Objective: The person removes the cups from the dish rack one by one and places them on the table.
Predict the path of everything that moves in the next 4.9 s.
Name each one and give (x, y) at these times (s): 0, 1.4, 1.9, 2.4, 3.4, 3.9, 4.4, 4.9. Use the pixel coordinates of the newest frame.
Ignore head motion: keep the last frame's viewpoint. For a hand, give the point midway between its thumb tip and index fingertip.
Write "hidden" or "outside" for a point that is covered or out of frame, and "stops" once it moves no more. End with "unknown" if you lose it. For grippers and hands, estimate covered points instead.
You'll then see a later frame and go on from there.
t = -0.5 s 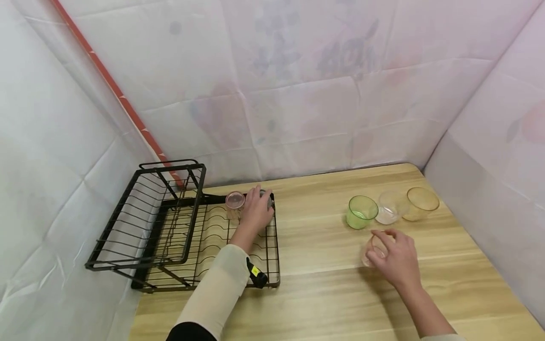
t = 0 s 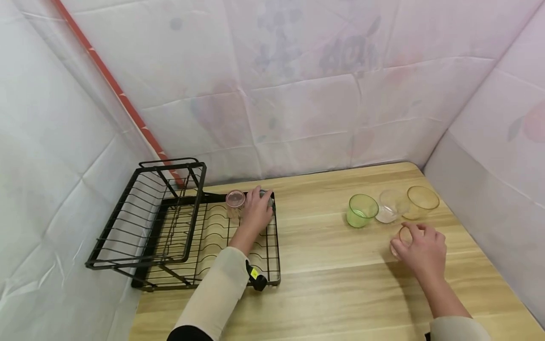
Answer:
salmon-pink translucent cup: (404, 241) (424, 227) (425, 227) (426, 227) (430, 226) (438, 228) stops
blue-grey translucent cup: (266, 200) (263, 217) (261, 227) (260, 233) (258, 237) (258, 236) (262, 237) (266, 237)
left hand: (280, 199) (274, 215) (272, 220) (268, 226) (265, 228) (258, 228) (258, 229) (262, 230)
right hand: (414, 235) (440, 221) (440, 221) (441, 220) (445, 214) (433, 211) (377, 225) (329, 240)

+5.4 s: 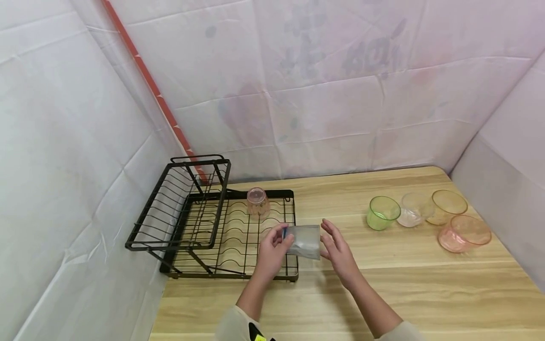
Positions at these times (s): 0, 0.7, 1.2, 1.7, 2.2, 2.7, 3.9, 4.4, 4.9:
blue-grey translucent cup: (302, 241) (308, 245) (311, 244) (323, 244) (335, 249) (353, 257) (394, 253) (421, 241) (425, 233)
pale pink translucent cup: (257, 201) (257, 201) (257, 201) (257, 201) (258, 200) (259, 199) (276, 223) (279, 231) (280, 235)
left hand: (300, 232) (308, 235) (311, 236) (292, 214) (276, 201) (273, 196) (289, 220) (292, 229) (293, 233)
right hand: (333, 230) (325, 235) (327, 236) (338, 235) (345, 244) (354, 257) (396, 251) (431, 240) (435, 232)

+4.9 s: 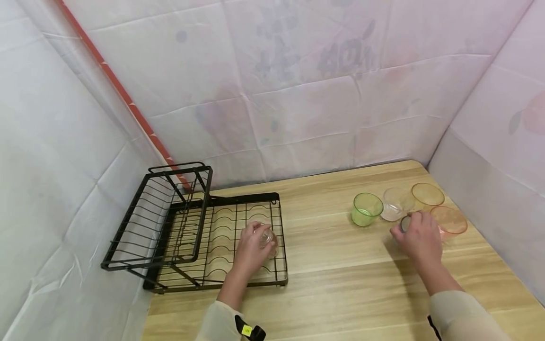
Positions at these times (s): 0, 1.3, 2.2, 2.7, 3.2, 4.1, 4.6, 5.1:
pale pink translucent cup: (267, 240) (266, 238) (269, 237) (275, 236) (294, 241) (299, 248) (303, 248) (326, 252)
left hand: (280, 236) (281, 236) (277, 233) (277, 230) (294, 234) (305, 245) stops
right hand: (417, 225) (417, 221) (404, 219) (357, 230) (322, 233) (317, 238) (315, 243) (333, 244)

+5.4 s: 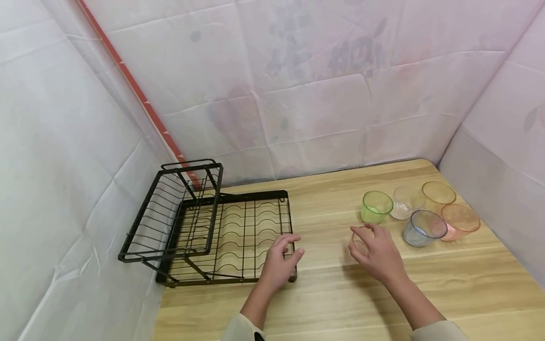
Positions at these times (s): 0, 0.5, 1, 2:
pale pink translucent cup: (361, 246) (376, 239) (383, 231) hidden
right hand: (363, 240) (379, 235) (387, 228) unknown

